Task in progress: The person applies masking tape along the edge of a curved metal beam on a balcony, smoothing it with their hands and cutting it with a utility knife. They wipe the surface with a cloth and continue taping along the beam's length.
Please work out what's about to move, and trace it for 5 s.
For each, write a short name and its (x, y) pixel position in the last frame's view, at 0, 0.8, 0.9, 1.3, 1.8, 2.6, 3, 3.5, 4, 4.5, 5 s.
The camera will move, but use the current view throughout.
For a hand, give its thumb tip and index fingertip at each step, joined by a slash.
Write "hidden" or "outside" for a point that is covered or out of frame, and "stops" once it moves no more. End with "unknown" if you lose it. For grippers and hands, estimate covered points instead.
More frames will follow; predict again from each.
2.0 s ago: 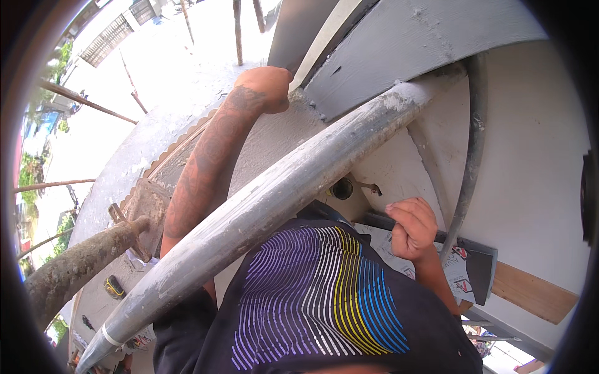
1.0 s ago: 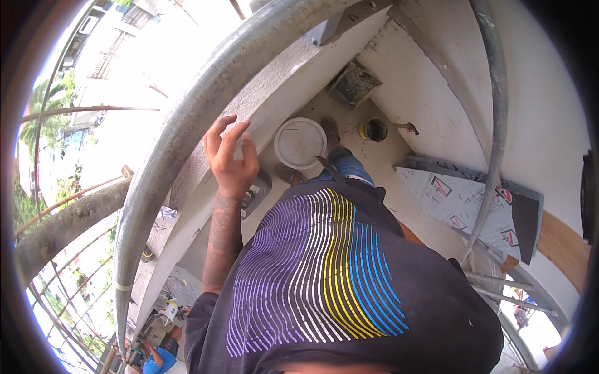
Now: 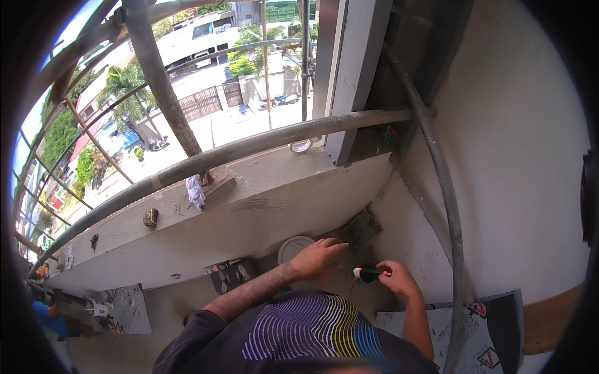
orange and black utility knife: (371, 273) (340, 261) (340, 259) (351, 254) (353, 249) hidden hidden hidden hidden hidden hidden
left hand: (338, 264)/(348, 241) (346, 63)/(340, 71) (353, 54)/(340, 63) (362, 13)/(341, 22) outside outside unknown
right hand: (382, 278)/(380, 269) (348, 265)/(351, 259) (348, 261)/(350, 256) (359, 255)/(360, 250) (359, 251)/(361, 245) (359, 253)/(362, 249) (362, 260)/(364, 256) (359, 256)/(360, 251) (358, 248)/(358, 242) (354, 239)/(353, 235) (348, 213)/(345, 207)

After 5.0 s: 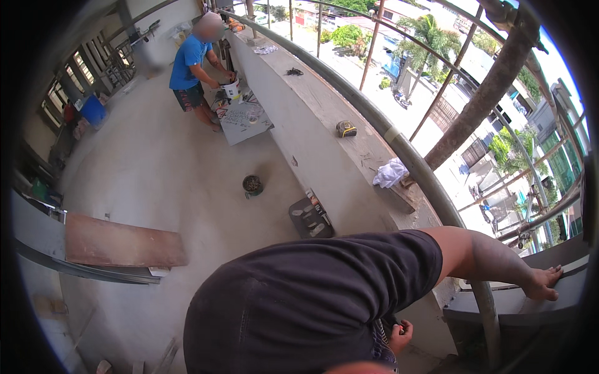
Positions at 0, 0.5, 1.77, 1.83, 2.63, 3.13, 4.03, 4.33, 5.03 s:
orange and black utility knife: hidden (413, 338) (408, 307) (409, 308) (416, 308) (410, 311) (425, 309) (426, 304) (457, 298)
left hand: (555, 294)/(559, 261) (542, 277)/(540, 268) (451, 279)/(453, 274) (451, 275)/(451, 273) (457, 281)/(463, 277) (452, 289)/(460, 280) (407, 274)/(420, 284) (396, 277)/(406, 286) (443, 268)/(446, 262)
right hand: (396, 325)/(403, 320) (429, 343)/(431, 337) (407, 311)/(407, 305) (407, 310)/(405, 304) (417, 311)/(410, 305) (409, 312)/(405, 307) (424, 312)/(417, 307) (425, 309)/(418, 304) (448, 305)/(461, 303)

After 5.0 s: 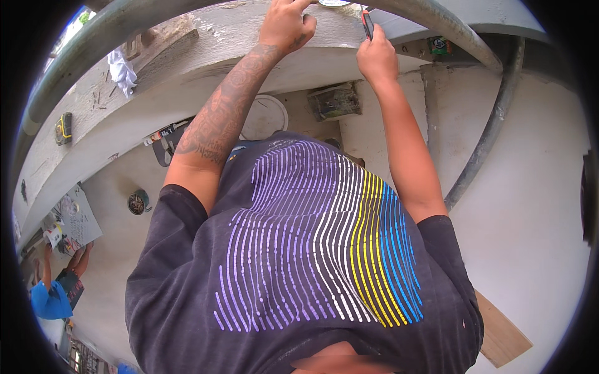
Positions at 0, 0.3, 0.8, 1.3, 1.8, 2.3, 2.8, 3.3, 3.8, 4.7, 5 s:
orange and black utility knife: (368, 24) (366, 18) (367, 19) (367, 20) (370, 21) (376, 36) (372, 50) (388, 30) (380, 98) (370, 106) (366, 105)
left hand: (309, 19)/(304, 9) (316, 16)/(311, 7) (319, 17)/(316, 6) (318, 18)/(315, 10) (321, 19)/(317, 16) outside outside outside (351, 22)/(350, 21) (340, 20)/(335, 13) (340, 16)/(335, 11)
right hand: (367, 40)/(378, 25) (369, 31)/(373, 15) (368, 30)/(371, 13) (370, 34)/(371, 15) (373, 38)/(374, 17) (374, 52)/(385, 32) (372, 68)/(383, 51) (384, 44)/(390, 32) (376, 118)/(380, 103) (366, 123)/(370, 107) (364, 122)/(367, 107)

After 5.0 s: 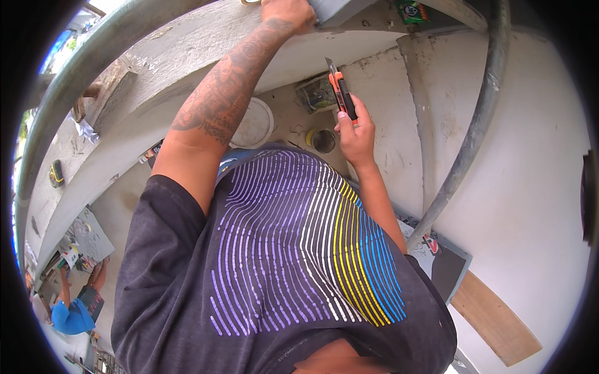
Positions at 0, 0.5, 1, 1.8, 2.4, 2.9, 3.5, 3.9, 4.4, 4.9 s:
orange and black utility knife: (342, 93) (338, 96) (333, 99) (324, 14) (328, 9) (328, 7) (331, 11) (349, 61) (366, 90) (370, 93)
left hand: (301, 4)/outside (304, 9)/outside (301, 9)/outside (316, 8)/outside (326, 6)/(321, 1) (326, 5)/outside (332, 5)/outside (326, 13)/(321, 10) (323, 14)/(321, 3) (319, 10)/(318, 9)
right hand: (341, 113)/(343, 96) (336, 113)/(339, 96) (334, 115)/(337, 98) (327, 25)/(333, 10) (338, 17)/(338, 12) (337, 15)/(337, 9) (337, 21)/(343, 7) (353, 80)/(361, 61) (365, 107)/(372, 91) (369, 111)/(374, 94)

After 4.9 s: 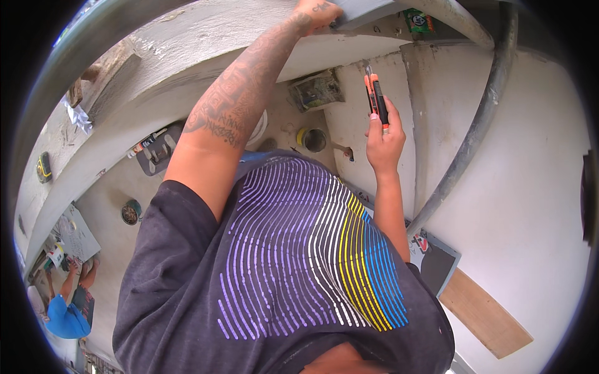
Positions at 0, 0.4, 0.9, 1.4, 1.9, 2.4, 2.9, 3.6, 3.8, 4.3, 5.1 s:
roll of masking tape: hidden hidden hidden hidden hidden (341, 136) (373, 269) (378, 268) (371, 268) (296, 290) (245, 285)
orange and black utility knife: (376, 98) (374, 106) (366, 99) (380, 116) (334, 137) (334, 149) (391, 177) (369, 176) (357, 166) (329, 174) (303, 173)
left hand: (331, 11)/(329, 10) (332, 7)/(330, 12) (332, 15)/(331, 14) outside (294, 11)/(287, 1) (288, 134)/(296, 125) (309, 222)/(322, 216) (322, 224)/(330, 216) (325, 225)/(325, 203) (276, 221)/(268, 183) (261, 226)/(231, 193)
right hand: (374, 116)/(380, 100) (372, 125)/(377, 109) (368, 117)/(373, 100) (375, 132)/(379, 120) (329, 146)/(332, 134) (341, 149)/(328, 146) (373, 195)/(373, 174) (368, 172)/(359, 171) (356, 162)/(346, 159) (335, 166)/(319, 165) (309, 170)/(295, 162)

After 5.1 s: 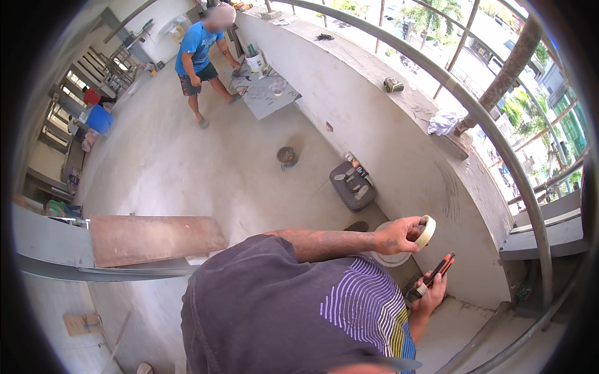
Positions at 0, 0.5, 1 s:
roll of masking tape: (423, 232) (403, 171) (394, 121)
orange and black utility knife: (435, 274) (423, 264) (423, 208)
left hand: (417, 251)/(431, 226) (405, 189)/(406, 168) (398, 136)/(398, 121)
right hand: (441, 274)/(439, 266) (421, 270)/(432, 252) (420, 210)/(425, 199)

